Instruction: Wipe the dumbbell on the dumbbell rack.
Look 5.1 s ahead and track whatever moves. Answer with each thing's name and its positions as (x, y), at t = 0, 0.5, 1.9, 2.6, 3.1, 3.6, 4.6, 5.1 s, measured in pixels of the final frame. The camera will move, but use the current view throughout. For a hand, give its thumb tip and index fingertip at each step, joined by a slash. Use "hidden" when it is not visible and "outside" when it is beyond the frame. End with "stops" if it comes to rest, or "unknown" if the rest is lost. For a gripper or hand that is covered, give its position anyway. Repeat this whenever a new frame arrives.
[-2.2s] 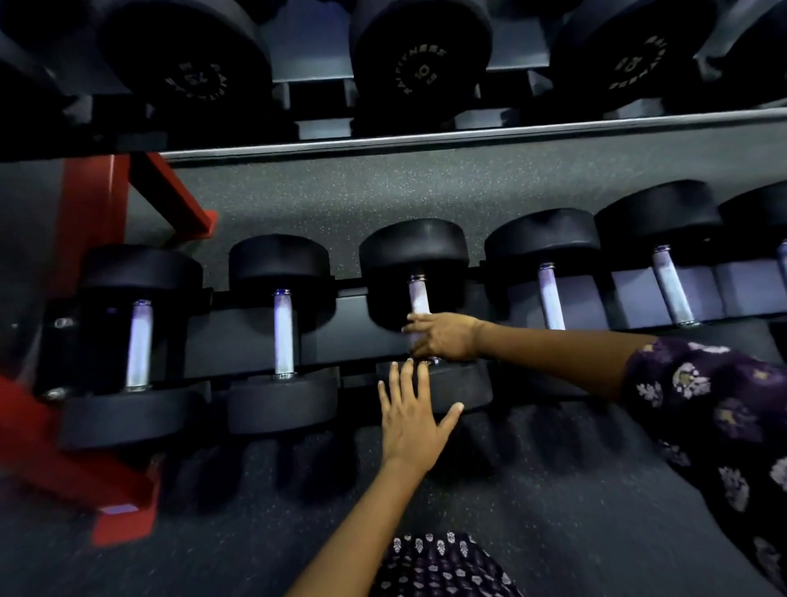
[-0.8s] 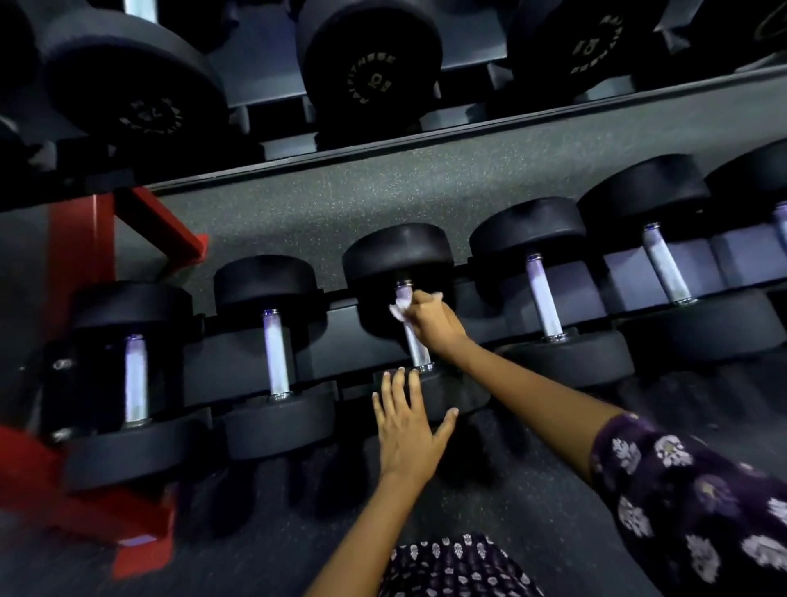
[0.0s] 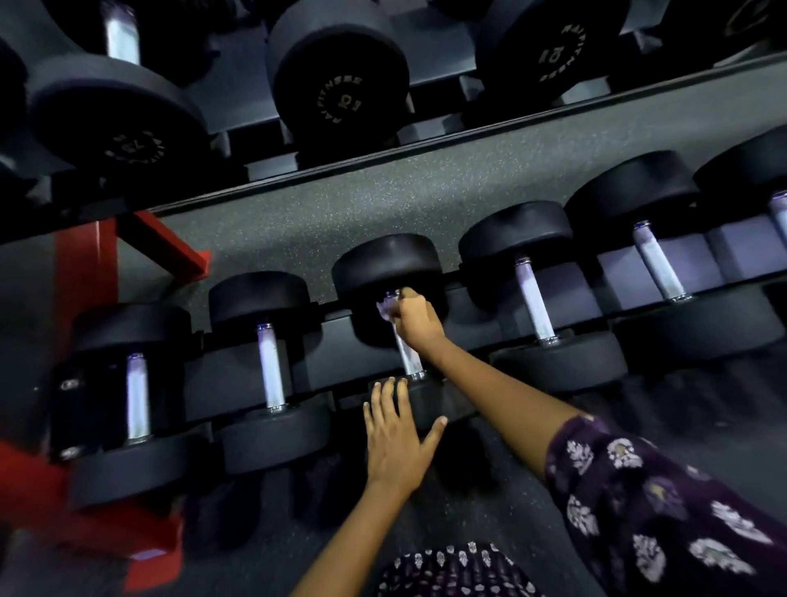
small white wipe: (389, 306) (393, 327) (403, 295) (393, 310) (414, 329) (399, 350) (402, 344) (406, 335)
left hand: (436, 400)/(400, 394) (435, 401)/(401, 403) (448, 418)/(395, 373) (393, 373)/(402, 389) (401, 370)/(399, 372) (400, 371)/(369, 352) (464, 424)/(457, 383) (466, 414)/(461, 380)
right hand: (388, 313)/(392, 317) (387, 327)/(396, 334) (402, 295)/(401, 298) (400, 306)/(395, 307) (410, 326)/(409, 321) (403, 350)/(403, 348) (408, 348)/(405, 347) (410, 339)/(408, 333)

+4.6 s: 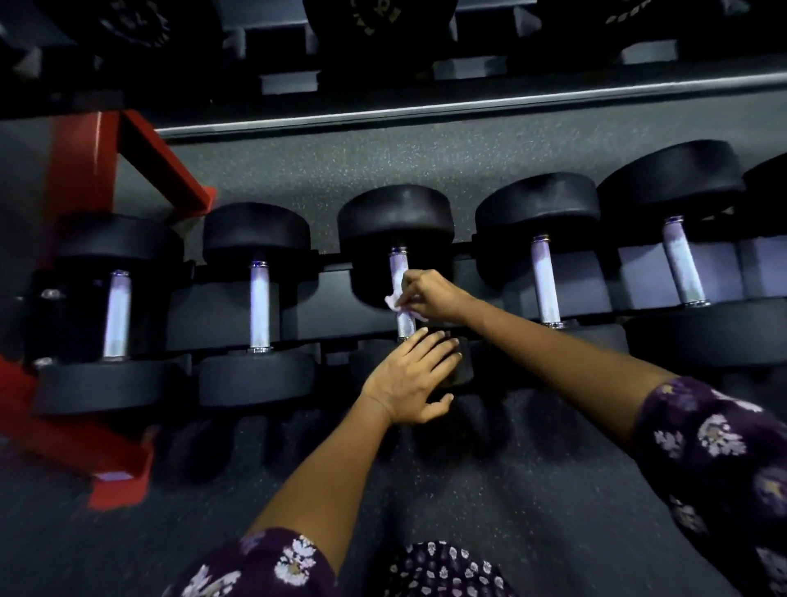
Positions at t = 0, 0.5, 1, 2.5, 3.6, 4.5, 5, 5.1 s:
small white wipe: (400, 304) (406, 295) (400, 279) (403, 331) (431, 332) (420, 282) (410, 266) (403, 265)
right hand: (406, 309)/(402, 308) (409, 300)/(407, 294) (399, 286)/(397, 279) (422, 327)/(409, 333) (432, 333)/(425, 331) (418, 283)/(415, 273) (407, 257)/(406, 260) (405, 252)/(404, 254)

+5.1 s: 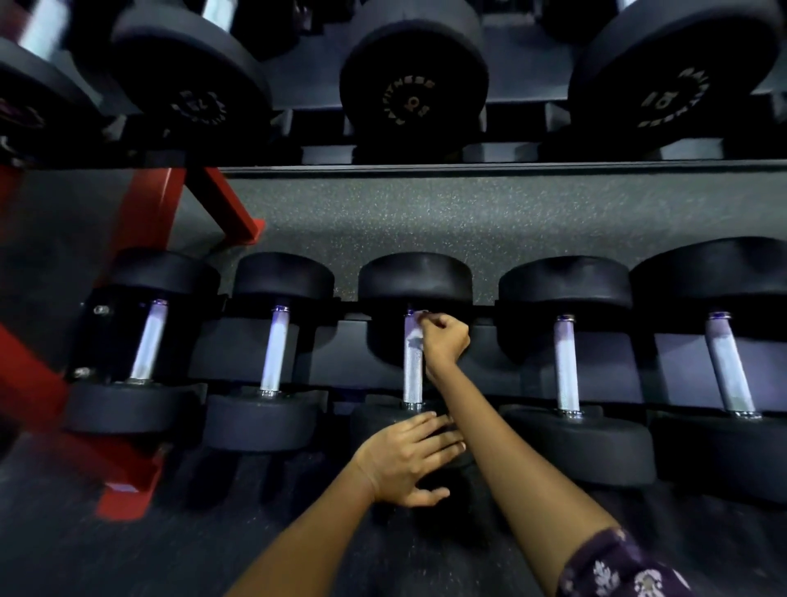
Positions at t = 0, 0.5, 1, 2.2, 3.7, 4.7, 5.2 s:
small white wipe: (418, 327) (415, 322) (487, 378) (571, 349) (584, 407) (584, 410) (560, 406)
left hand: (451, 483)/(459, 437) (447, 485)/(457, 440) (459, 476)/(460, 444) (612, 508)/(633, 461) (612, 506)/(632, 459) (614, 444)/(582, 412) (614, 446)/(587, 415)
right hand: (421, 315)/(421, 316) (416, 333)/(415, 332) (482, 372)/(483, 368) (567, 348)/(567, 345) (591, 412)/(583, 408) (590, 413)/(581, 408) (574, 408)/(567, 404)

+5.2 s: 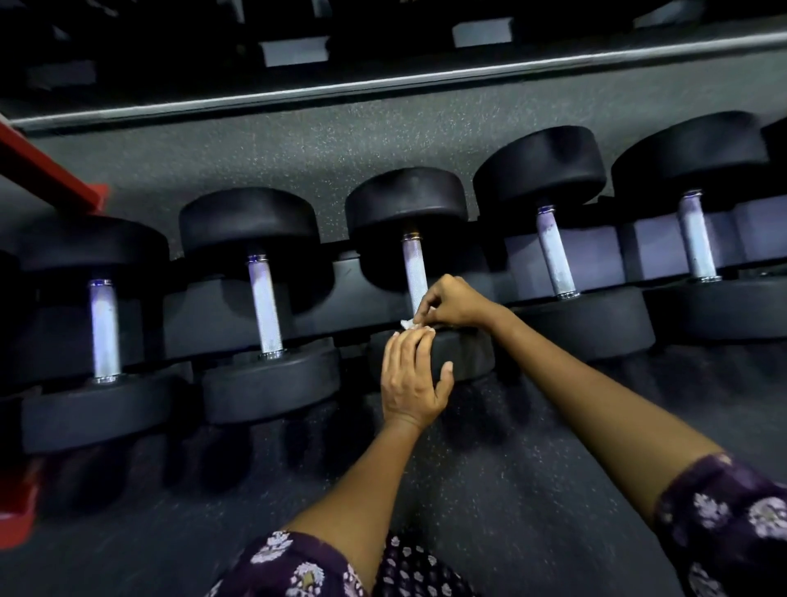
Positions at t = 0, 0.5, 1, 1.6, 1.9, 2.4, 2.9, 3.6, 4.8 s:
small white wipe: (412, 324) (428, 324) (438, 318) (421, 288) (420, 302) (419, 268) (419, 271) (426, 255) (417, 247)
left hand: (444, 349)/(426, 326) (444, 350)/(426, 327) (444, 349)/(426, 327) (444, 349)/(429, 324) (442, 352)/(428, 325) (445, 351)/(431, 326) (444, 351)/(431, 326) (445, 350)/(432, 325) (420, 323)/(416, 328)
right hand: (423, 322)/(418, 320) (441, 324)/(434, 323) (442, 320)/(441, 318) (423, 286)/(421, 283) (425, 300)/(422, 298) (422, 275)/(420, 269) (413, 273)/(418, 269) (430, 259)/(425, 255) (417, 267)/(411, 266)

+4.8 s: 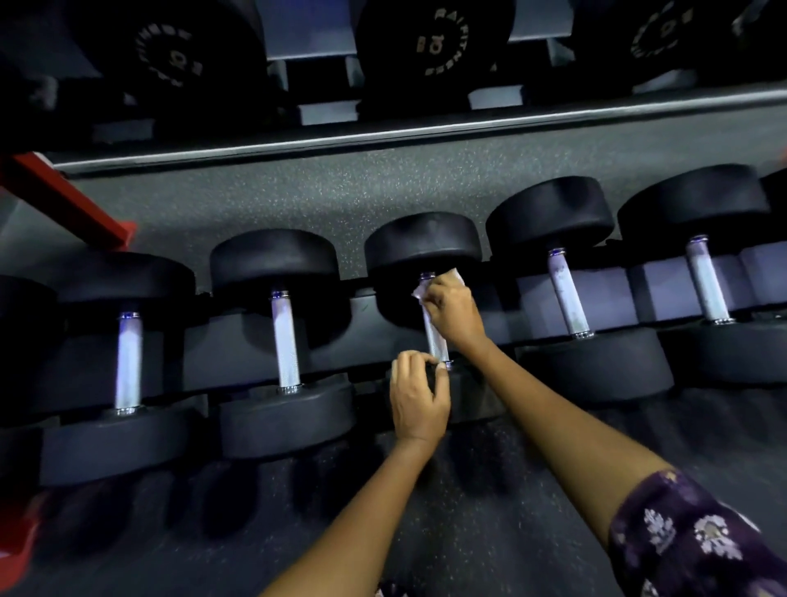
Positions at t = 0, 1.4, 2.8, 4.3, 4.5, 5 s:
small white wipe: (433, 286) (429, 295) (431, 307) (438, 287) (439, 292) (438, 283)
left hand: (438, 360)/(433, 365) (433, 372)/(413, 348) (469, 396)/(452, 364) stops
right hand: (433, 305)/(428, 304) (434, 301)/(430, 298) (437, 325)/(434, 327) (438, 298)/(444, 288) (432, 306)/(437, 294) (442, 289)/(435, 304)

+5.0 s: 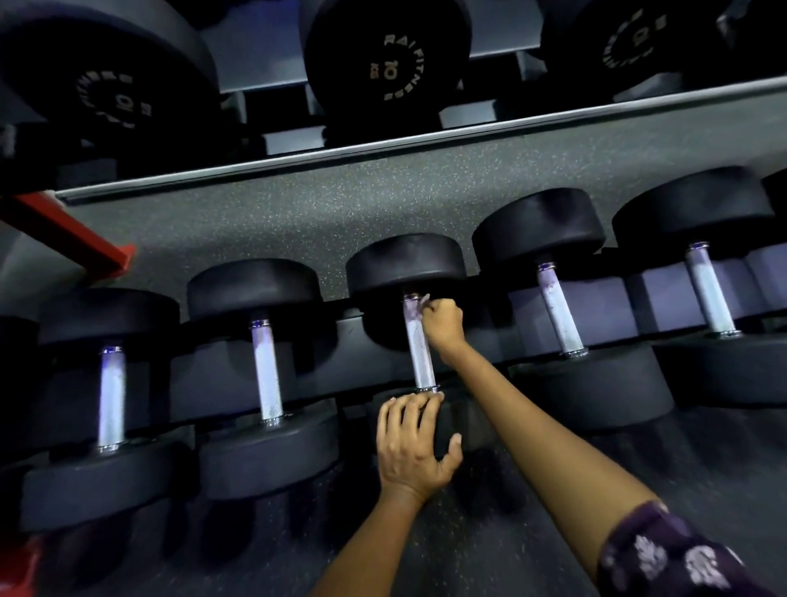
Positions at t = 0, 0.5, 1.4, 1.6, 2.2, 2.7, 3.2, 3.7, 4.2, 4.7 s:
small white wipe: (422, 304) (408, 338) (433, 353) (435, 316) (422, 341) (435, 368) (428, 376) (436, 376) (433, 364) (416, 306)
right hand: (427, 310)/(420, 327) (434, 309)/(425, 319) (430, 357)/(421, 352) (442, 312)/(438, 307) (416, 338)/(434, 342) (439, 366)/(430, 369) (441, 375)/(432, 380) (443, 379)/(431, 382) (440, 370)/(433, 361) (415, 309)/(427, 315)

